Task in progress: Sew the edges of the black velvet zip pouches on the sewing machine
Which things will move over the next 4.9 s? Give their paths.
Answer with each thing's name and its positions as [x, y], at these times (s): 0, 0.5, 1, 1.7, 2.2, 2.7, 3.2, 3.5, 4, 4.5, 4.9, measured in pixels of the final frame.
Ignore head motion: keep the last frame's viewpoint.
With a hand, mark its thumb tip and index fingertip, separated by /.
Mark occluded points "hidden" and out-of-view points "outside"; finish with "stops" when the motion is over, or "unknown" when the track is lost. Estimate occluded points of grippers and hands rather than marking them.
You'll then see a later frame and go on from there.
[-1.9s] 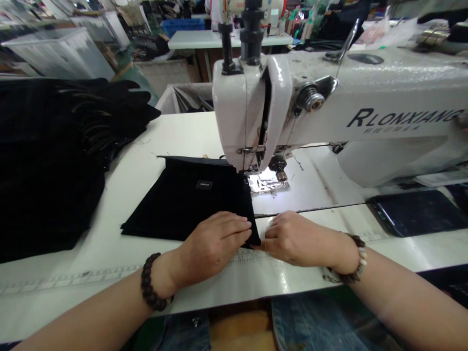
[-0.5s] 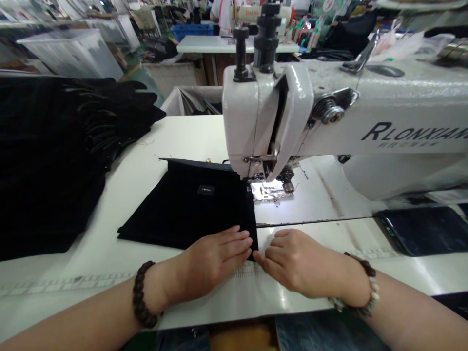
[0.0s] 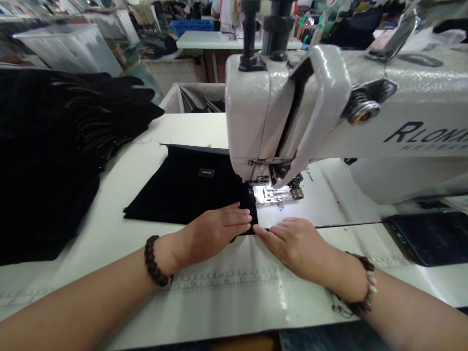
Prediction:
black velvet zip pouch: [196, 185] [196, 164] [195, 163] [175, 249] [211, 293] [207, 288] [203, 291] [210, 290] [205, 301] stops
left hand: [242, 232]/[251, 228] [242, 195]/[248, 196] [239, 190]/[247, 193] [230, 207]/[240, 201] [247, 233]/[254, 214] outside/[270, 305] outside outside/[174, 337] outside outside outside
right hand: [267, 239]/[255, 229] [267, 226]/[255, 216] [268, 226]/[255, 217] [264, 223]/[258, 220] [269, 226]/[258, 219] [289, 318]/[297, 334] outside outside outside outside outside

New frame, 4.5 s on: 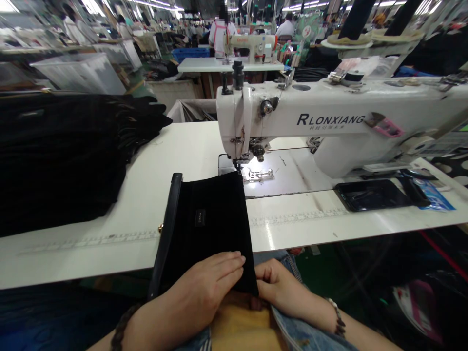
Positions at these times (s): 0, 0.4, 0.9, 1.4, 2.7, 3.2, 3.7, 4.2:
black velvet zip pouch: [207, 229] [208, 229] [209, 232] [209, 231] [209, 211] [208, 186] [208, 168] [206, 155]
left hand: [227, 281]/[246, 271] [232, 282]/[246, 272] [236, 289]/[249, 279] [241, 299]/[250, 286] [242, 260]/[253, 253] [231, 223]/[242, 223] [229, 195]/[237, 196] [229, 177]/[235, 179]
right hand: [239, 288]/[254, 305] [243, 291]/[256, 308] [247, 297]/[254, 321] [251, 299]/[254, 321] [256, 263]/[261, 277] [254, 236]/[242, 227] [250, 207]/[241, 202] [241, 190]/[241, 186]

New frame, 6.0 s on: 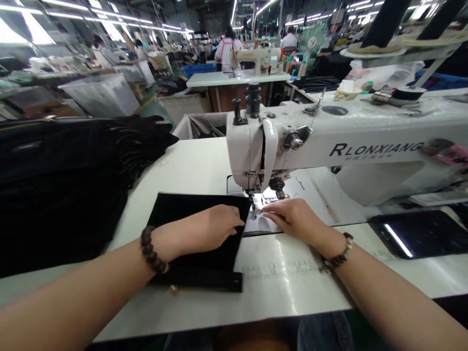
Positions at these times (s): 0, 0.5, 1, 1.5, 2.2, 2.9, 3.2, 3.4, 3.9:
black velvet zip pouch: [199, 244] [216, 277] [204, 265] [194, 261] [201, 231] [204, 197] [206, 204] [206, 202] [205, 194]
metal swing-away seam guide: [274, 203] [274, 203] [274, 203] [274, 203] [274, 203] [275, 204] [274, 218] hidden hidden
left hand: [238, 229]/[244, 229] [243, 235]/[255, 223] [255, 328]/[261, 277] [232, 288]/[249, 257] [245, 259]/[256, 246] [243, 208]/[248, 206] [241, 228]/[250, 218] [240, 234]/[250, 219] [237, 216]/[249, 204]
right hand: [266, 214]/[263, 214] [263, 228]/[264, 229] [307, 296]/[275, 270] [273, 290]/[253, 275] [267, 261]/[265, 264] [263, 209]/[270, 209] [273, 225]/[286, 233] [262, 222]/[263, 220] [258, 216]/[257, 209]

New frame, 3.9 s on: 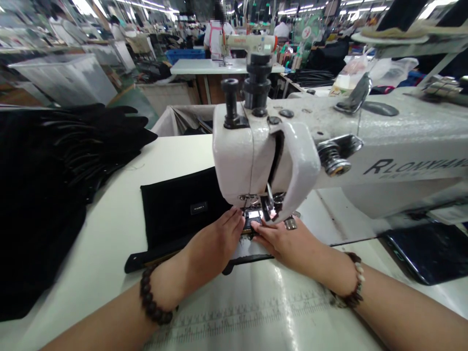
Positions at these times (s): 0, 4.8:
left hand: [230, 237]/[244, 220] outside

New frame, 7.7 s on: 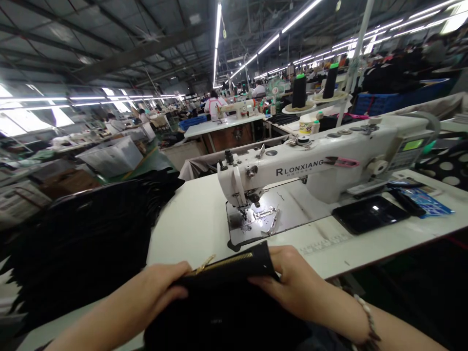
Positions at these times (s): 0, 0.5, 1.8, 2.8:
black velvet zip pouch: [223, 307] [224, 301] [223, 300] [220, 290]
right hand: [251, 279]/[243, 284] [246, 259]/[263, 273] [245, 260]/[261, 268] [258, 267]/[245, 266]

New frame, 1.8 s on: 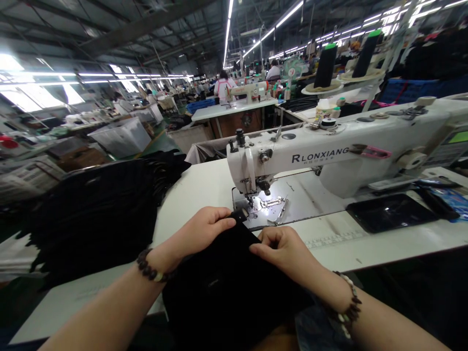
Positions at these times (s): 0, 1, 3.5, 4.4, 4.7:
black velvet zip pouch: [227, 285] [224, 275] [227, 238] [221, 224] [220, 223]
left hand: [236, 221]/[234, 231] [241, 220]/[240, 228] [242, 197]/[250, 194] [242, 211]/[251, 206] [244, 212]/[249, 207]
right hand: [251, 247]/[267, 257] [264, 256]/[251, 253] [258, 228]/[254, 227] [256, 217]/[250, 215] [283, 225]/[270, 216]

